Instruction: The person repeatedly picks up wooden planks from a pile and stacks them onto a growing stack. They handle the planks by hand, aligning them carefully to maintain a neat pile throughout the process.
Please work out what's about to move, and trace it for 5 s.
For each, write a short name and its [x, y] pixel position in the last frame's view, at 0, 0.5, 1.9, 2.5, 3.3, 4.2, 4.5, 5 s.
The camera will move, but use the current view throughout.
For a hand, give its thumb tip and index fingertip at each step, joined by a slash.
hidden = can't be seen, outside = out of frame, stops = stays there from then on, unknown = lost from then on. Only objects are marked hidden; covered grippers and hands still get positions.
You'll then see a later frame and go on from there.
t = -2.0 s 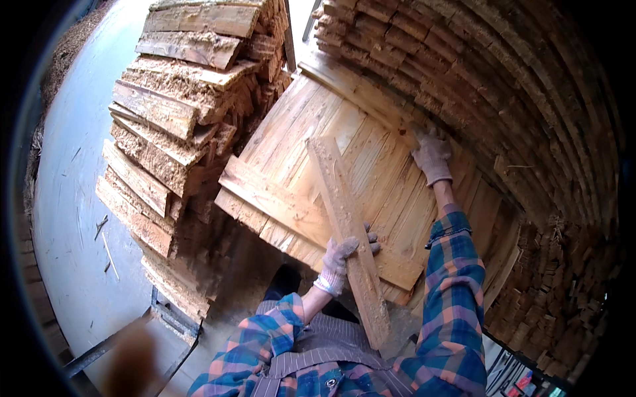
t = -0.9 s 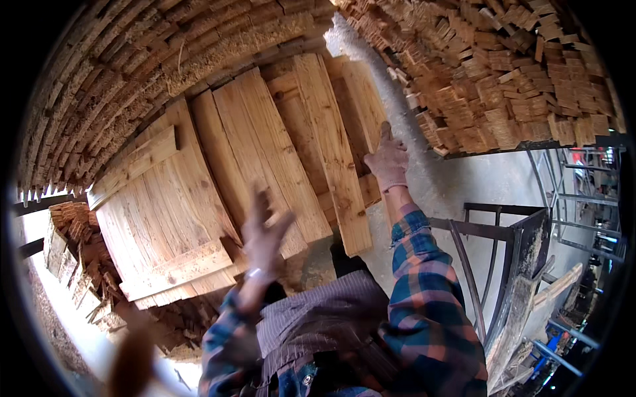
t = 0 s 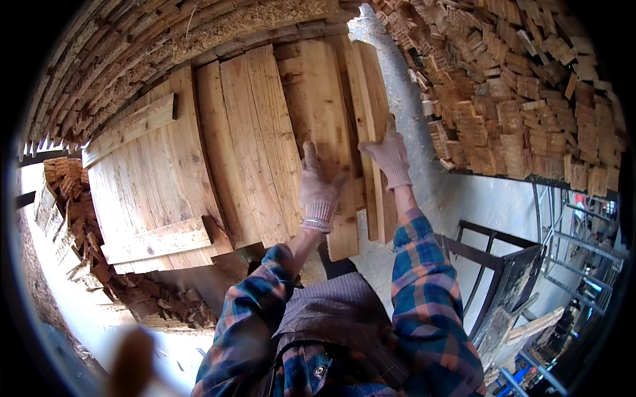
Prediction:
long pale wooden plank: [327, 149] [305, 170] [138, 218] stops
tan wooden plank: [371, 134] [342, 130] [356, 126] hidden hidden [290, 141] hidden hidden
broad orange-brown plank: hidden hidden [99, 298] [99, 298] [122, 326] [171, 244] [296, 162] [352, 114]
yellow grained wooden plank: hidden hidden [118, 319] [118, 319] [131, 324] [160, 236] [251, 168] [252, 167]
left hand: [344, 177]/[308, 144] [298, 184]/[300, 171] [300, 241]/[307, 232] [136, 320]/[145, 322] [159, 321]/[160, 313] [184, 265]/[189, 252] [258, 209]/[258, 200] [269, 202]/[266, 196]
right hand: [365, 146]/[392, 115] [336, 147]/[359, 118] [351, 113]/[354, 93] [122, 300]/[103, 291] [165, 331]/[149, 308] [165, 228]/[158, 203] [322, 180]/[322, 155] [383, 132]/[385, 123]

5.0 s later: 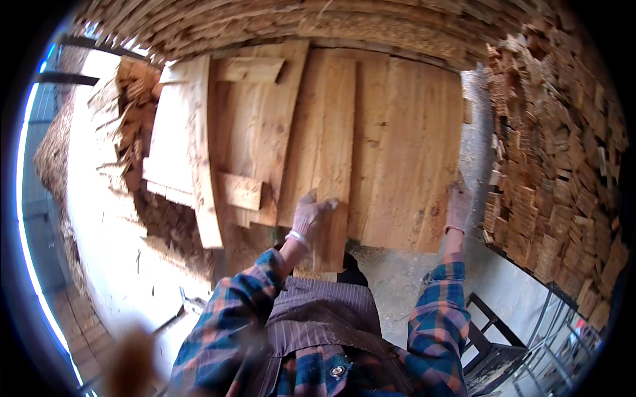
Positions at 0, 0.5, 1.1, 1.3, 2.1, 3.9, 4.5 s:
long pale wooden plank: [204, 154] [204, 154] [204, 154] [204, 154] [204, 154] [204, 154] [208, 141]
broad orange-brown plank: [439, 159] [421, 140] stops
yellow grained wooden plank: [335, 164] [364, 170] [365, 195] [367, 192] [364, 208] [349, 199] [349, 199]
sawdust-covered wooden plank: hidden hidden hidden hidden hidden [308, 141] [396, 125]
left hand: [335, 201]/[335, 195] [307, 234]/[306, 227] [266, 220]/[269, 217] [272, 220]/[270, 221] [278, 229]/[279, 228] [232, 156]/[224, 141] [223, 151]/[196, 137]
right hand: [455, 185]/[459, 178] [377, 211]/[386, 172] [387, 216]/[369, 192] [375, 210]/[368, 184] [378, 228]/[368, 208] [359, 199]/[346, 164] [424, 160]/[411, 124]

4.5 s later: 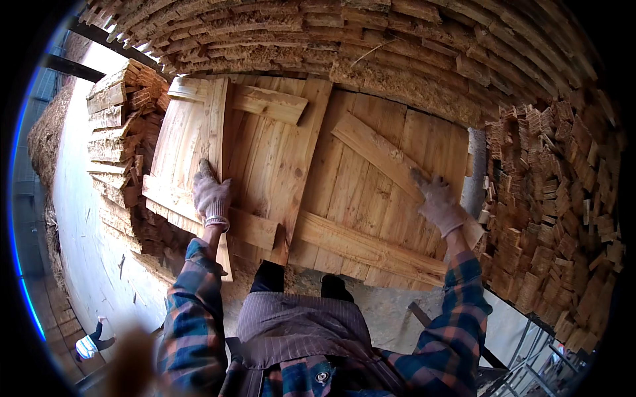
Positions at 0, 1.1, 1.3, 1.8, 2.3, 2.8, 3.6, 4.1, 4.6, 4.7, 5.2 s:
long pale wooden plank: [215, 169] [224, 173] [223, 167] [245, 158] [260, 167] stops
sawdust-covered wooden plank: [402, 171] [402, 132] [412, 138] [429, 154] hidden hidden hidden hidden hidden hidden hidden
bundle of sawdust-covered planks: hidden hidden hidden [130, 210] [130, 210] [132, 210] [132, 216] [154, 237] [188, 291] [201, 298] [249, 293]
left hand: [229, 181]/[203, 163] [238, 178]/[214, 162] [237, 180]/[211, 158] [255, 182]/[233, 160] [154, 226]/[149, 228] [151, 230]/[151, 230] [151, 235]/[152, 232] [166, 260]/[175, 251] [201, 315]/[217, 307] [208, 315]/[226, 310] [244, 297]/[256, 297]
right hand: [425, 206]/[417, 172] [401, 144]/[396, 124] [395, 135]/[394, 116] [396, 154]/[397, 128] [158, 216]/[156, 195] [155, 208]/[158, 203] [152, 222]/[158, 207] [162, 232]/[164, 222] [209, 298]/[223, 283] [231, 300]/[243, 292] [277, 284]/[280, 292]

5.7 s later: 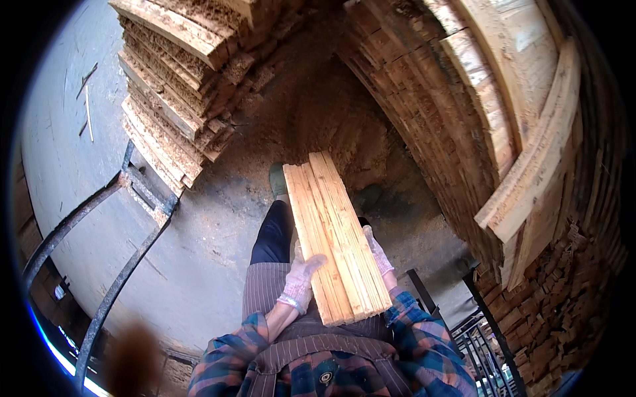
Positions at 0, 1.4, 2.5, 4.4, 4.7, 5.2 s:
bundle of sawdust-covered planks: [335, 238] [540, 228] [543, 230] [550, 218] stops
smooth narrow wooden plank: hidden hidden hidden [504, 295] [485, 265] [497, 286]
left hand: [327, 257]/[314, 239] [527, 195]/[545, 182] [521, 262]/[533, 243] [515, 237]/[517, 205] [477, 219]/[470, 224] [498, 255]/[491, 229]
right hand: [372, 226]/[350, 226] [530, 256]/[529, 247] [537, 257]/[534, 251] [496, 298]/[497, 286] [484, 271]/[479, 259] [478, 288]/[489, 282]

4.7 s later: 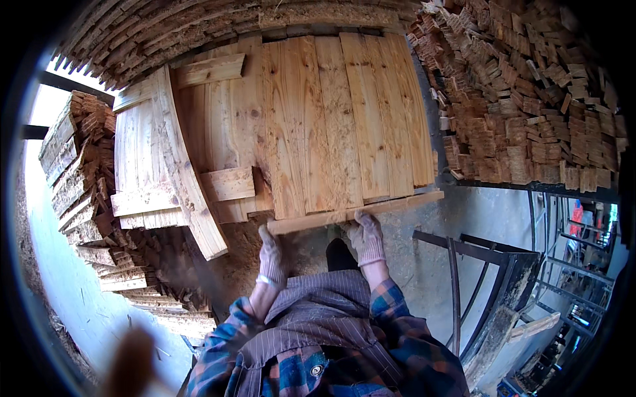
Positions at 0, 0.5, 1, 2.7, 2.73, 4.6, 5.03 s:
long pale wooden plank: [182, 164] [182, 164] [182, 164] [174, 151] [174, 151] hidden hidden
smooth narrow wooden plank: [356, 212] [406, 200] [340, 170] [332, 172] stops
left hand: [263, 229]/[286, 223] [255, 249]/[254, 233] [208, 201]/[177, 198] [197, 169]/[167, 161] [198, 169]/[168, 161] [173, 288]/[173, 291] [150, 277]/[147, 285]
right hand: [359, 218]/[359, 209] [391, 225]/[405, 202] [376, 170]/[357, 147] [350, 74]/[328, 60] [352, 74]/[331, 60] [174, 255]/[167, 235] [142, 250]/[147, 235]

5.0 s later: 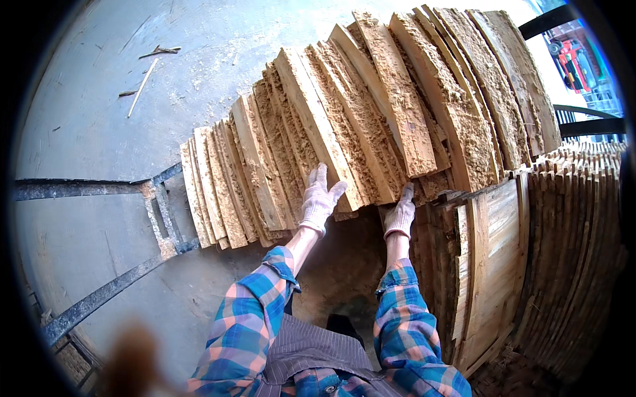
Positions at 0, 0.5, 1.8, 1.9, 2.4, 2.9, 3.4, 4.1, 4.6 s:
bundle of rough wooden planks: [338, 129] [315, 128] [373, 308] [376, 323] [359, 300] [430, 322] [513, 291] [509, 267] [509, 272]
left hand: [341, 185]/[312, 163] [311, 188]/[300, 178] [337, 331]/[345, 325] [342, 333]/[347, 331] [343, 302]/[338, 301] [382, 367]/[362, 338] [484, 265]/[491, 240] [489, 250]/[502, 231] [486, 287]/[499, 276]
right hand: [393, 188]/[401, 189] [345, 197]/[368, 170] [389, 328]/[377, 323] [390, 332]/[374, 331] [367, 300]/[351, 301] [430, 337]/[421, 323] [498, 305]/[497, 297] [480, 297]/[473, 298] [483, 302]/[477, 299]

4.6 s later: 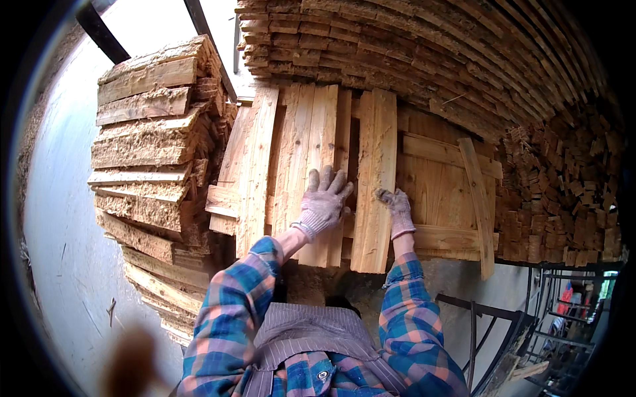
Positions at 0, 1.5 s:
left hand: [338, 200]/[339, 172] [239, 140]/[234, 142]
right hand: [387, 187]/[381, 192] [372, 196]/[397, 171]

